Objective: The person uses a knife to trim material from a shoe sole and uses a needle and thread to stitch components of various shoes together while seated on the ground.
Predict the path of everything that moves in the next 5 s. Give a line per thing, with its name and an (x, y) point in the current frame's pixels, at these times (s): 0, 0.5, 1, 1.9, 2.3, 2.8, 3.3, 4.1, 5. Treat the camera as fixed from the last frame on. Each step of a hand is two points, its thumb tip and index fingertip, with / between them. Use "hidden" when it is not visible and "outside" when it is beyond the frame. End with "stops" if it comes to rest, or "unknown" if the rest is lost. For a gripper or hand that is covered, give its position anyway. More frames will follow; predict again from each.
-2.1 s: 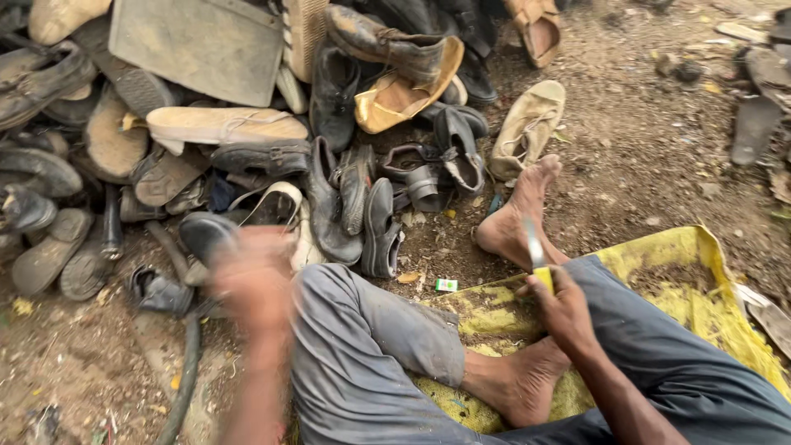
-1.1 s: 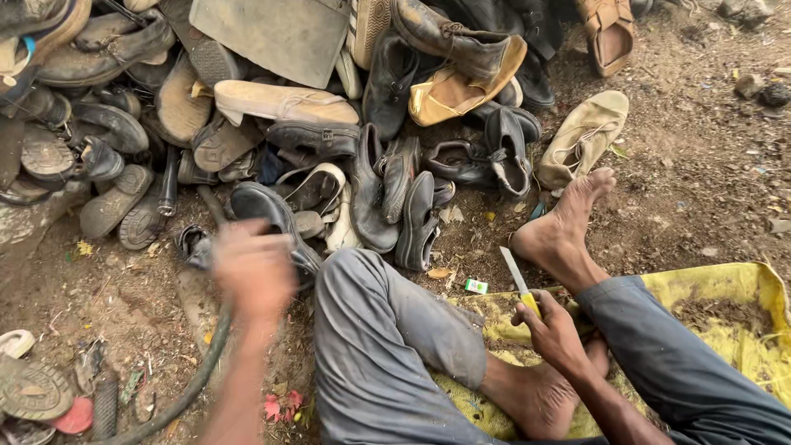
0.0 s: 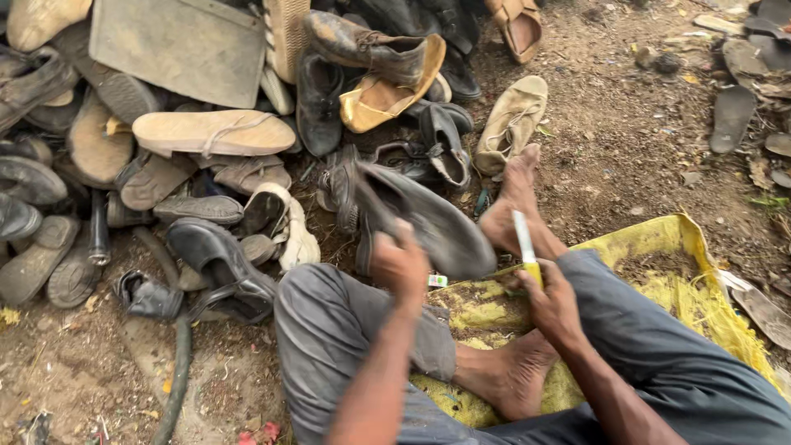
yellow-handled knife: (528, 251) (531, 242) (501, 254) (458, 263) (452, 281) (422, 278) (436, 311) (514, 294) (506, 297)
dusty dark gray shoe with stitched sole: (423, 222) (441, 240) (438, 234) (453, 233) (455, 234) (460, 232) (469, 247) (523, 219) (537, 200)
left hand: (395, 218)/(395, 238) (420, 237)/(420, 227) (448, 252)/(432, 244) (439, 255)/(436, 264) (440, 253)/(434, 247) (438, 250)/(433, 244) (424, 282)/(431, 263) (533, 274)/(518, 276) (543, 222)/(544, 218)
right hand: (521, 270)/(521, 263) (527, 266)/(527, 257) (506, 271)/(504, 267) (461, 281)/(468, 284) (452, 280)/(457, 291) (423, 287)/(422, 297) (433, 315)/(432, 331) (510, 300)/(513, 310) (503, 304)/(496, 309)

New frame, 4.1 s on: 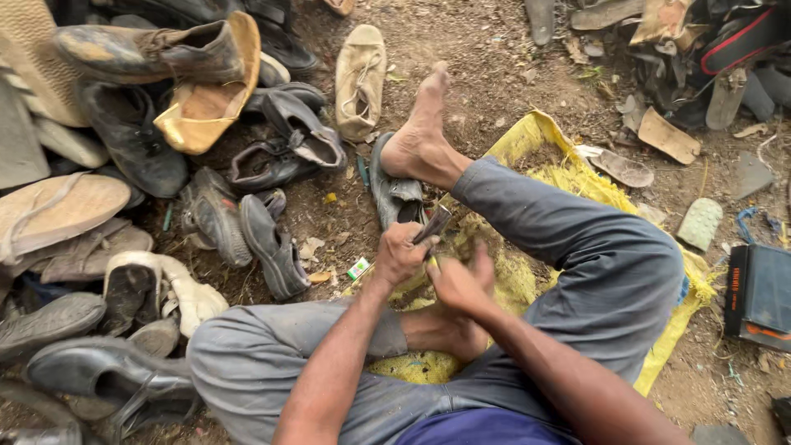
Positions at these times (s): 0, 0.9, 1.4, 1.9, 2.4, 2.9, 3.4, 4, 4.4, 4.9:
yellow-handled knife: (431, 257) (424, 265) (408, 266) (421, 272) (420, 285) (399, 270) (388, 256) (381, 296) (386, 273) (396, 265)
dusty dark gray shoe with stitched sole: (400, 198) (409, 180) (416, 190) (421, 214) (390, 232) (339, 273) (328, 259) (331, 246) (354, 245) (363, 238)
left hand: (436, 240)/(423, 247) (425, 186)/(425, 181) (418, 174)/(422, 173) (417, 243)/(414, 237) (413, 268)/(407, 264) (378, 248)/(377, 247) (376, 225)/(369, 235) (358, 211)/(357, 215) (371, 232)/(361, 228) (371, 219)/(365, 222)
right hand: (430, 264)/(436, 272) (423, 274)/(420, 280) (405, 275)/(401, 285) (418, 276)/(418, 288) (416, 288)/(423, 303) (395, 269)/(405, 284) (384, 264)/(390, 274) (384, 307)/(390, 314) (392, 277)/(401, 287) (397, 266)/(405, 273)

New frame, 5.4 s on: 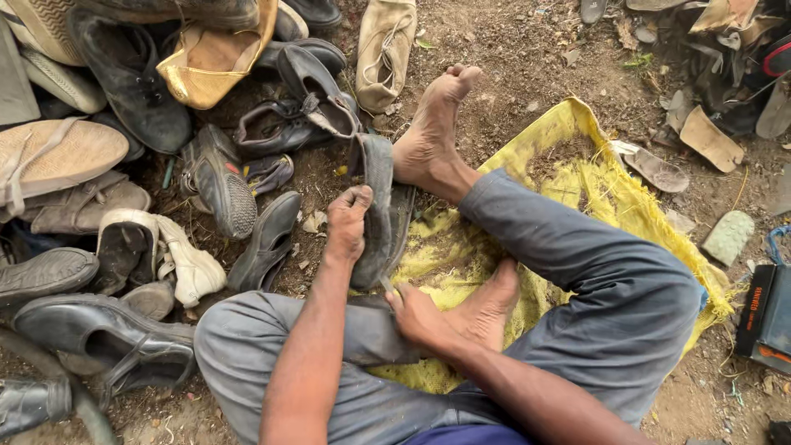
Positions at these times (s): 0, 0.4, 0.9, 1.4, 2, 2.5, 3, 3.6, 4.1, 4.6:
yellow-handled knife: (389, 289) (388, 301) (381, 294) (416, 238) (391, 202) (378, 212) (387, 285) (454, 307) outside (481, 195)
dusty dark gray shoe with stitched sole: (381, 222) (385, 233) (392, 225) (389, 246) (395, 250) (386, 254) (391, 239) (391, 239) (391, 239) (395, 227)
dusty dark gray leather shoe upper: hidden hidden hidden (337, 217) (342, 234) (338, 240) (300, 261) (148, 425) (757, 19) hidden
left hand: (370, 189)/(374, 195) (366, 190)/(374, 190) (374, 211)/(349, 195) (365, 230)/(343, 211) (382, 208)/(364, 211) (368, 210)/(357, 221) (311, 241)/(305, 255) (195, 375)/(200, 384) (367, 265)/(349, 255) (370, 240)/(359, 250)
right hand: (389, 295)/(398, 300) (384, 307)/(390, 319) (372, 300)/(376, 317) (415, 248)/(411, 240) (395, 216)/(392, 191) (383, 241)/(376, 230) (403, 295)/(383, 276) (456, 350)/(445, 325) (516, 182)/(526, 150) (471, 213)/(473, 206)

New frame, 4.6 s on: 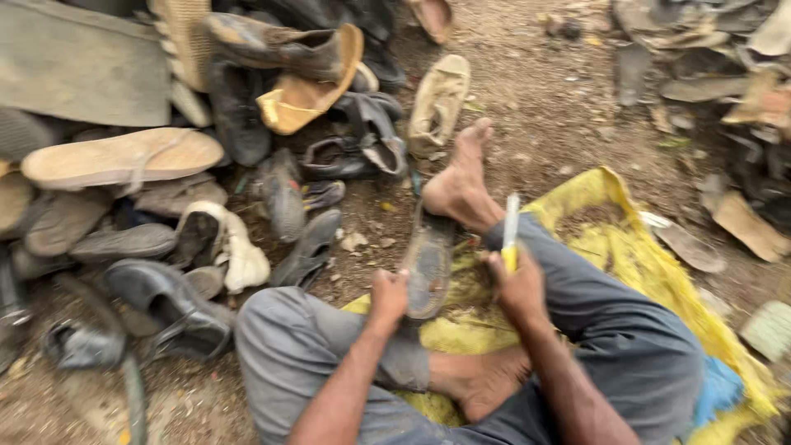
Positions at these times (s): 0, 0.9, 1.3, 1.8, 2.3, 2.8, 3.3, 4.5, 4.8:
yellow-handled knife: (510, 240) (490, 248) (492, 249) (489, 250) (461, 264) (428, 263) (418, 286) (646, 87) (621, 196)
black strap shoe: (168, 305) (144, 308) (148, 274) (402, 247) (402, 241) stops
dark gray insole: hidden hidden hidden hidden hidden hidden hidden (590, 80) (633, 103)
left hand: (404, 268)/(393, 276) (191, 266)/(188, 273) (187, 287)/(185, 294) (416, 270)/(414, 269) (415, 249)/(415, 252) (411, 257)/(411, 261) (408, 247)/(407, 254) (417, 287)/(406, 258) (410, 255)/(409, 256)
right hand: (499, 254)/(502, 250) (477, 266)/(484, 242) (480, 264)/(491, 240) (493, 267)/(491, 252) (466, 279)/(468, 271) (436, 286)/(439, 287) (421, 293)/(421, 301) (617, 97)/(624, 96) (614, 204)/(615, 202)

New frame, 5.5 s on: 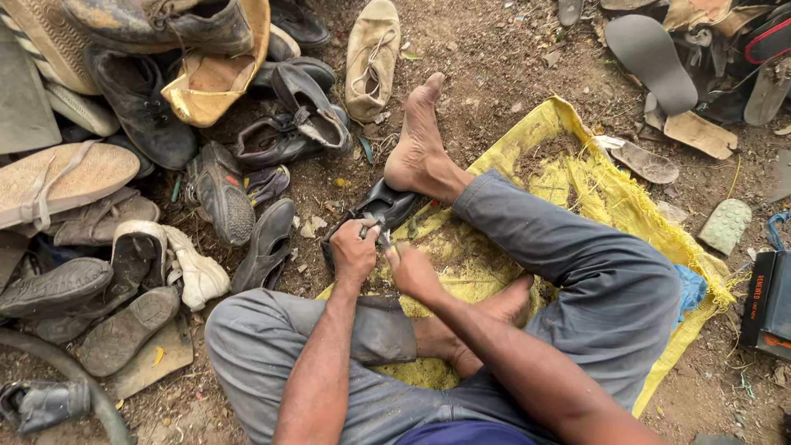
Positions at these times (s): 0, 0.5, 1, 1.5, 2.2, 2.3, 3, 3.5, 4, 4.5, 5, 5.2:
yellow-handled knife: (389, 247) (384, 275) (374, 304) (398, 301) (430, 277) (435, 266) (419, 282) (436, 270) (421, 238) (401, 246) (405, 253) (406, 246)
black strap shoe: (373, 220) (380, 220) (382, 226) (395, 240) (412, 212) (418, 212) (426, 221) (424, 218) (382, 220) (375, 228) (369, 226) (369, 236)
left hand: (374, 228)/(371, 226) (371, 228)/(367, 224) (361, 220)/(359, 216) (386, 287)/(382, 279) (440, 245)/(429, 245) (443, 241)/(435, 239) (436, 203)/(437, 208) (422, 249)/(419, 246) (408, 221)/(406, 220) (397, 223)/(394, 218) (371, 217)/(366, 216) (375, 223)/(369, 226)
right hand: (389, 254)/(396, 265) (383, 266)/(387, 273) (380, 315)/(384, 304) (398, 305)/(400, 316) (432, 289)/(436, 293) (430, 273)/(433, 278) (412, 278)/(411, 287) (433, 270)/(434, 284) (419, 239)/(426, 255) (399, 258)/(399, 275) (400, 260)/(408, 268) (406, 253)/(413, 261)

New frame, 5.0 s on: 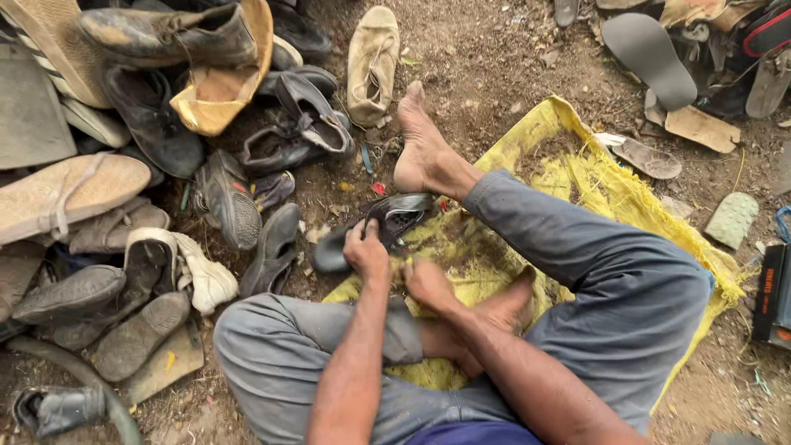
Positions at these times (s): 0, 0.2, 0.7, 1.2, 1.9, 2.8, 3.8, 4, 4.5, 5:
yellow-handled knife: (408, 260) (409, 253) (413, 246) (408, 241) (404, 321) (399, 325) (425, 259) (362, 259) (427, 234) (420, 243)
black strap shoe: (371, 234) (371, 244) (372, 233) (373, 233) (384, 238) (393, 247) (379, 258) (376, 258) (373, 264) (386, 250)
black leather shoe upper: hidden hidden hidden hidden hidden hidden (364, 246) (350, 231) (255, 274) (255, 274)
left hand: (373, 225)/(368, 224) (377, 231)/(371, 234) (390, 234)/(383, 245) (388, 235)/(385, 241) (390, 231)/(393, 239) (358, 232)/(367, 239) (357, 260)/(313, 259) (359, 271)/(313, 258) (400, 295)/(396, 287) (367, 236)/(365, 240)
right hand: (403, 267)/(412, 275) (409, 260)/(416, 268) (416, 254)/(421, 263) (405, 241)/(411, 249) (403, 331)/(413, 348) (391, 321)/(390, 339) (420, 273)/(425, 280) (357, 269)/(361, 275) (423, 253)/(420, 253) (428, 255)/(428, 250)

